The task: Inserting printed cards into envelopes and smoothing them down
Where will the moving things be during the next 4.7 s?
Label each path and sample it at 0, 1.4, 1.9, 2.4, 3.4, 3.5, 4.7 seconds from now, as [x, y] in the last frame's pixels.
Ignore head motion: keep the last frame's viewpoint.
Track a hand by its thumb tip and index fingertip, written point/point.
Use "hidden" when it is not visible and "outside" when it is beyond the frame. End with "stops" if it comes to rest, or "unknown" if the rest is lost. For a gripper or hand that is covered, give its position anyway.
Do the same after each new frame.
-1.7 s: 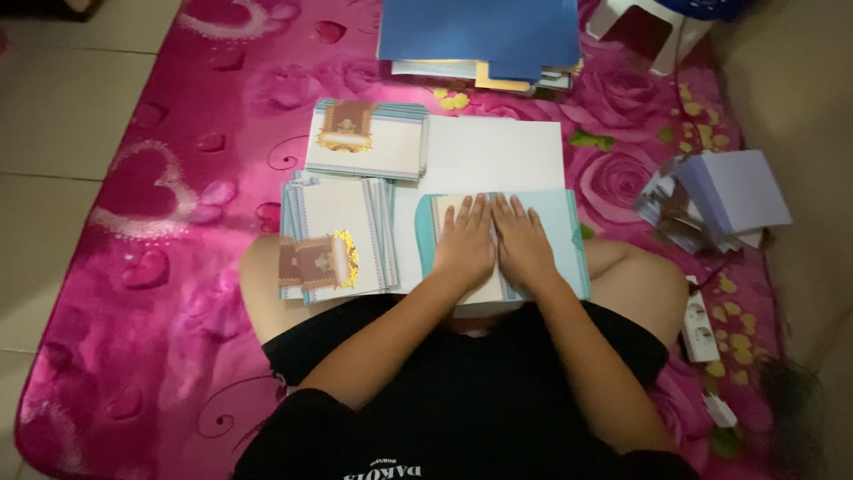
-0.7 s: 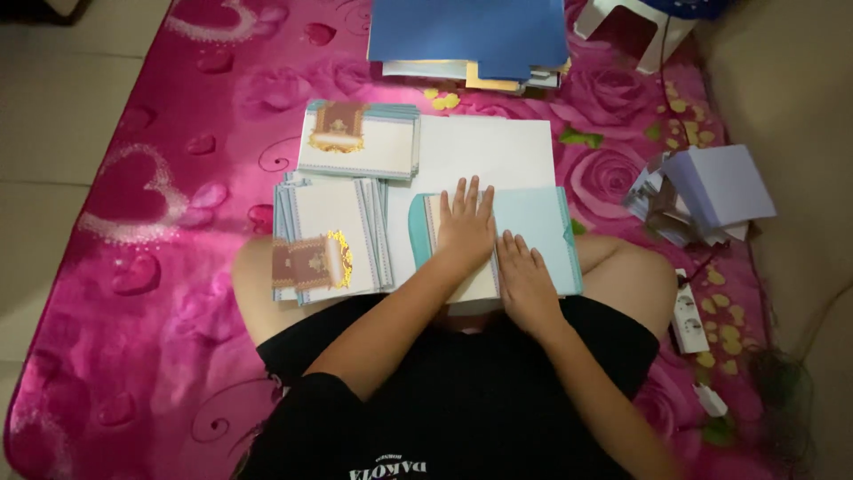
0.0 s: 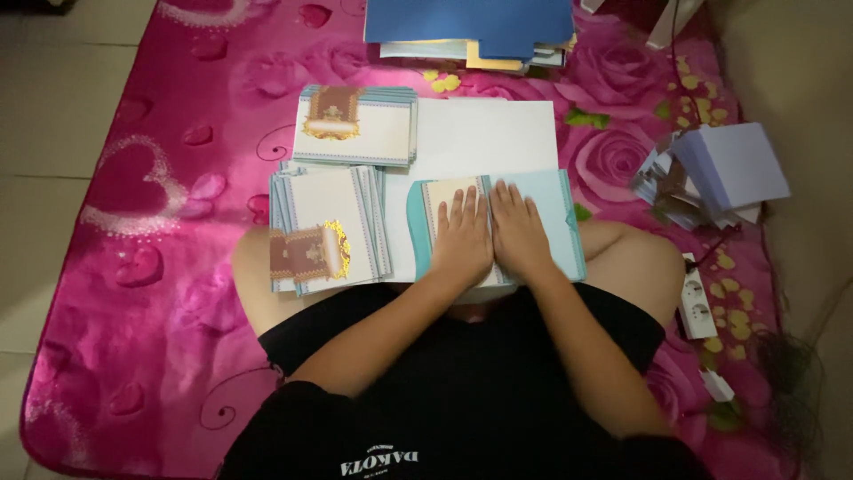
cream and teal folding card with gold and brown ornament: [462, 232] [470, 232] [438, 249] [358, 212] [327, 224] stops
cream and teal folding card with teal flap: [540, 219] [540, 219] [540, 219] [540, 219] [521, 206] [499, 210] [483, 219]
left hand: [484, 233]/[482, 198] [501, 243]/[498, 209] [469, 302]/[485, 255] [343, 234]/[351, 199] [518, 227]/[520, 214] [502, 217]/[509, 210] [499, 221]/[499, 190]
right hand: [495, 219]/[492, 189] [510, 197]/[500, 169] [531, 188]/[530, 162] [520, 188]/[512, 186] [553, 240]/[573, 212] [522, 271]/[516, 234] [510, 212]/[506, 184]

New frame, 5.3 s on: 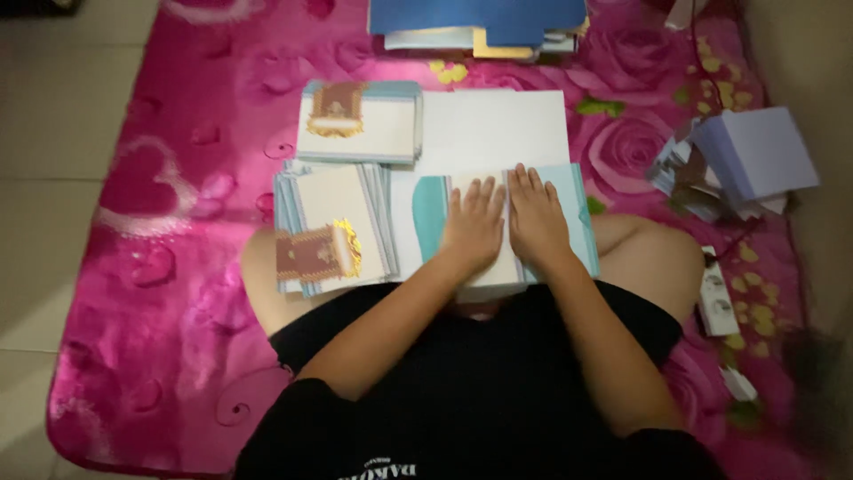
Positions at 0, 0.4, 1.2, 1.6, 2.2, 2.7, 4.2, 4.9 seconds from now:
left hand: [500, 220]/[501, 189] [503, 206]/[507, 176] [497, 204]/[497, 175] stops
right hand: [513, 207]/[511, 173] [521, 255]/[518, 222] [516, 208]/[510, 174] [524, 262]/[518, 227] [527, 261]/[523, 227] [518, 218]/[512, 186] [524, 249]/[521, 217] [528, 268]/[524, 233]

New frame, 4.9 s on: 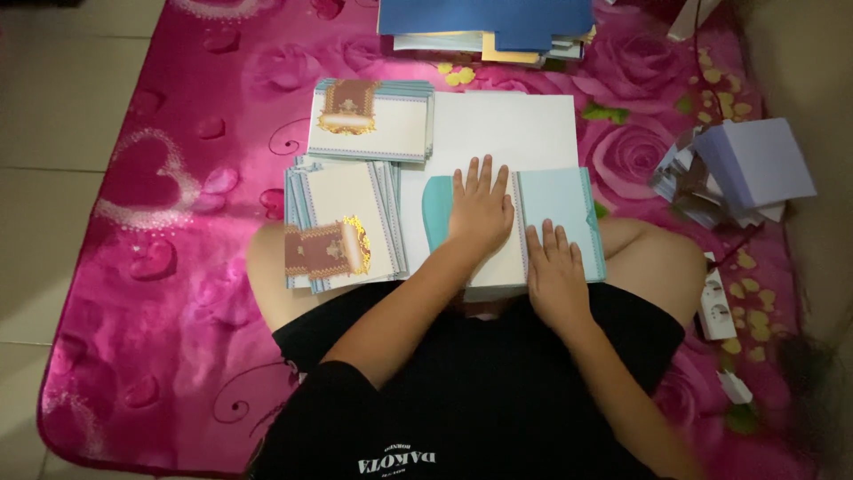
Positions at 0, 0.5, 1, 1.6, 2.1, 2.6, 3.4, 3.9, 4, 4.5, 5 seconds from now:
cream and teal folding card with teal flap: [484, 229] [484, 229] [485, 228] [482, 228] [483, 226] [485, 226] [485, 226] [486, 226] [485, 226] [495, 225] [518, 222]
left hand: [507, 198]/[504, 169] [511, 198]/[516, 171] [514, 220]/[517, 189] [502, 223]/[509, 190] [501, 218]/[509, 186] [515, 201]/[519, 170] [498, 228]/[507, 192] [495, 223]/[501, 188] [494, 222]/[500, 187] [495, 216]/[492, 178] [509, 221]/[518, 218]
right hand: [532, 263]/[529, 228] [526, 236]/[523, 206] [523, 216]/[523, 182] [521, 220]/[516, 187] [525, 211]/[515, 181] [530, 247]/[524, 214] [524, 214]/[515, 184] [538, 283]/[526, 249] [532, 286]/[526, 260] [553, 244]/[544, 231] [592, 246]/[614, 224]

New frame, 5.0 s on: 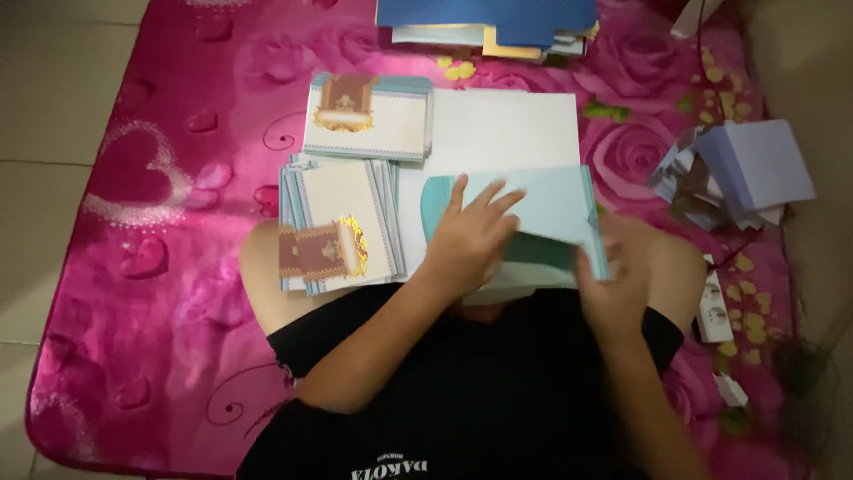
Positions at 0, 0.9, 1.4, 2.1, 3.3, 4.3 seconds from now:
cream and teal folding card with teal flap: [513, 229] [467, 250] [470, 248] [470, 248] [468, 240] [462, 236]
left hand: [505, 229]/[513, 226] [493, 237]/[498, 202] [491, 235]/[488, 196] [493, 237]/[498, 198] [490, 229]/[491, 191] [495, 229]/[493, 192]
right hand: [586, 255]/[608, 233] [508, 249]/[491, 217] [503, 240]/[495, 200] [497, 314]/[504, 240] [502, 227]/[497, 191] [498, 232]/[496, 199]

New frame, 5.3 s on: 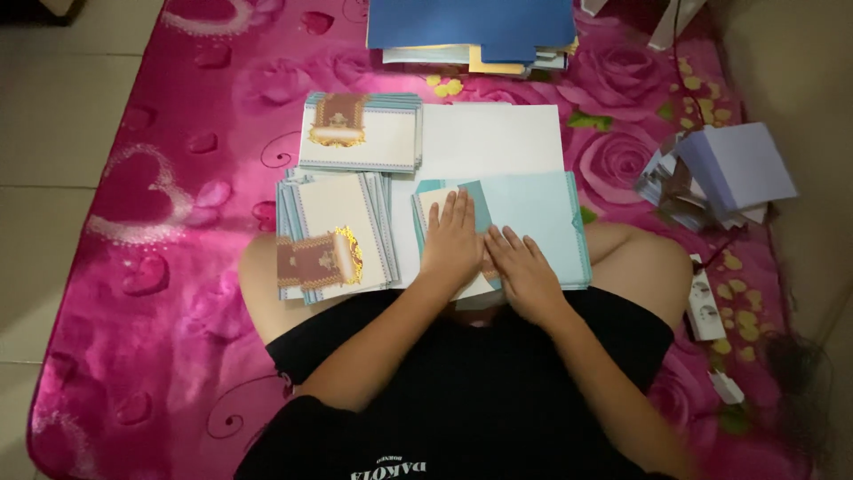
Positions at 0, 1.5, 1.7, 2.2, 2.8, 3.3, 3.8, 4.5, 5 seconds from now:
cream and teal folding card with teal flap: [457, 241] [459, 234] [464, 238] [462, 237] [461, 245] [460, 241] [475, 236] [460, 239] [460, 238]
left hand: [481, 239]/[473, 201] [489, 234]/[486, 197] [486, 234]/[482, 203] [493, 224]/[493, 192] [480, 244]/[478, 208] [468, 239]/[472, 207] [495, 246]/[502, 235] [480, 235]/[481, 200] [482, 234]/[480, 199]
right hand: [503, 268]/[484, 235] [497, 228]/[491, 192] [501, 225]/[491, 191] [503, 233]/[496, 198] [499, 244]/[492, 211] [491, 273]/[502, 243] [528, 256]/[520, 224] [502, 258]/[490, 231] [499, 235]/[486, 203]

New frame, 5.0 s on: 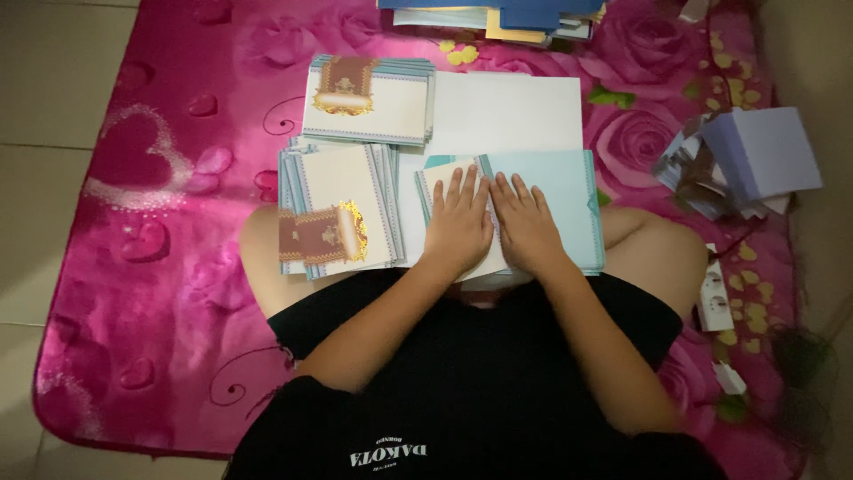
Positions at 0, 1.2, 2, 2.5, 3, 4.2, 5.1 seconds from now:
left hand: [487, 215]/[486, 179] [486, 214]/[486, 180] [488, 207]/[486, 173] [488, 202]/[488, 169] [487, 222]/[489, 186] [497, 230]/[499, 192] [478, 285]/[504, 239]
right hand: [503, 218]/[492, 183] [499, 222]/[489, 188] [506, 242]/[495, 207] [502, 226]/[496, 191] [499, 202]/[494, 168] [505, 201]/[499, 170] [537, 218]/[535, 192]

